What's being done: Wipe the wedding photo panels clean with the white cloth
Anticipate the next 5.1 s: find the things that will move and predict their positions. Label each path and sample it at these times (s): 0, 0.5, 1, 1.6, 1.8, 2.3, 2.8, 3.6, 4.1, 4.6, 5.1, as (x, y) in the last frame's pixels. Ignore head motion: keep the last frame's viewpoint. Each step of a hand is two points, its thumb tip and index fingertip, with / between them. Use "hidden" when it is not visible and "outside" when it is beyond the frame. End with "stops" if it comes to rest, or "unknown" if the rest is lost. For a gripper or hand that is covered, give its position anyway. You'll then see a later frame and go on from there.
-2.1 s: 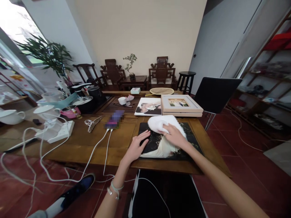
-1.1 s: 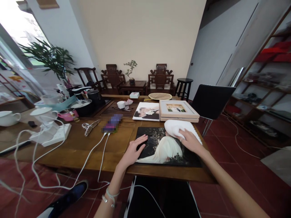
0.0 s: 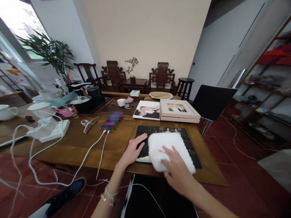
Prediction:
white fluffy cloth: (170, 152) (168, 128) (168, 162) (155, 154) (166, 154) (149, 127) (187, 133) (185, 130) (188, 160) (185, 139) (187, 148)
left hand: (145, 143)/(149, 136) (144, 143)/(150, 137) (144, 143)/(149, 136) (140, 138)/(144, 130) (144, 142)/(148, 134) (145, 145)/(148, 137) (146, 144)/(149, 137) (148, 147)/(150, 137) stops
right hand: (168, 170)/(160, 164) (164, 136)/(160, 134) (171, 185)/(161, 182) (154, 175)/(146, 171) (168, 170)/(158, 166) (146, 133)/(141, 133) (187, 141)/(183, 142) (182, 137)/(176, 134) (194, 179)/(184, 175) (182, 150)/(176, 147) (188, 161)/(180, 158)

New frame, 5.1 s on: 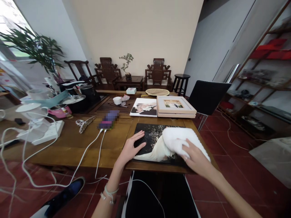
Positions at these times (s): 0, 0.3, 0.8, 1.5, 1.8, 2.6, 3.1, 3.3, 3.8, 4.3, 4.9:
white fluffy cloth: (184, 142) (176, 124) (171, 147) (170, 159) (165, 127) (181, 138) (155, 152) (168, 147) (147, 123) (182, 125) (182, 142)
left hand: (146, 143)/(147, 134) (145, 141)/(146, 133) (146, 142)/(147, 133) (143, 140)/(147, 133) (142, 139)/(146, 133) (142, 139)/(147, 133) (137, 136)/(140, 126) (141, 139)/(145, 131) (142, 140)/(146, 134) stops
right hand: (185, 154)/(177, 152) (173, 133)/(168, 132) (172, 162)/(163, 158) (169, 179)/(159, 174) (161, 138)/(156, 135) (178, 149)/(172, 146) (156, 172)/(149, 173) (171, 161)/(163, 160) (143, 129)/(141, 130) (180, 133)/(175, 131) (185, 155)/(179, 154)

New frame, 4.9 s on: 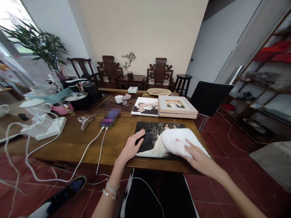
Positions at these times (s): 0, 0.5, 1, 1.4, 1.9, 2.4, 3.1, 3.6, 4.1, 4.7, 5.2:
white fluffy cloth: (183, 142) (183, 137) (178, 134) (175, 136) (167, 129) (166, 151) (160, 123) (171, 145) (159, 136) (169, 128) (158, 124)
left hand: (144, 139)/(148, 132) (144, 138)/(147, 132) (144, 138)/(148, 132) (144, 138)/(147, 132) (143, 138)/(148, 132) (143, 138)/(148, 132) (143, 138)/(148, 131) (143, 138)/(147, 132) (141, 135)/(143, 126) (144, 138)/(147, 131) (144, 138)/(147, 132)
right hand: (186, 155)/(180, 153) (183, 148)/(178, 147) (179, 144)/(173, 142) (173, 147)/(166, 145) (164, 138)/(159, 135) (165, 169)/(157, 165) (156, 131)/(153, 130) (173, 158)/(166, 155) (156, 151)/(151, 148) (164, 134)/(160, 133) (155, 128)/(153, 130)

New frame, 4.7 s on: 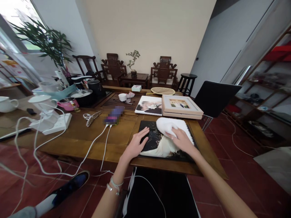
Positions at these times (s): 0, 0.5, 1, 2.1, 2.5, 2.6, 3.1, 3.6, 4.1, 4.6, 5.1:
white fluffy cloth: (174, 128) (162, 123) (190, 140) (190, 151) (183, 131) (180, 124) (187, 158) (179, 123) (180, 151) (175, 127) (175, 137)
right hand: (168, 134)/(164, 133) (159, 127)/(157, 129) (191, 152)/(186, 153) (193, 164)/(189, 164) (181, 137)/(181, 140) (179, 129)/(177, 132) (192, 174)/(185, 174) (176, 127)/(175, 129) (182, 165)/(177, 166) (172, 135)/(167, 133) (175, 147)/(169, 145)

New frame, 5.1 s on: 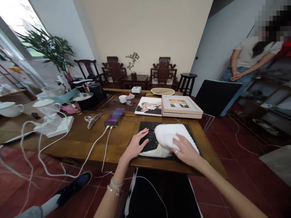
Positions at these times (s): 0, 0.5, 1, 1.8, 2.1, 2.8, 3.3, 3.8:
white fluffy cloth: (175, 137) (174, 139) (172, 127) (173, 135) (163, 133) (161, 124) (174, 125) (184, 130)
right hand: (174, 147)/(168, 145) (172, 151)/(165, 147) (168, 135)/(164, 133) (171, 145)/(165, 142) (160, 146)/(155, 145) (155, 128)/(152, 128) (170, 128)/(168, 130) (181, 138)/(176, 136)

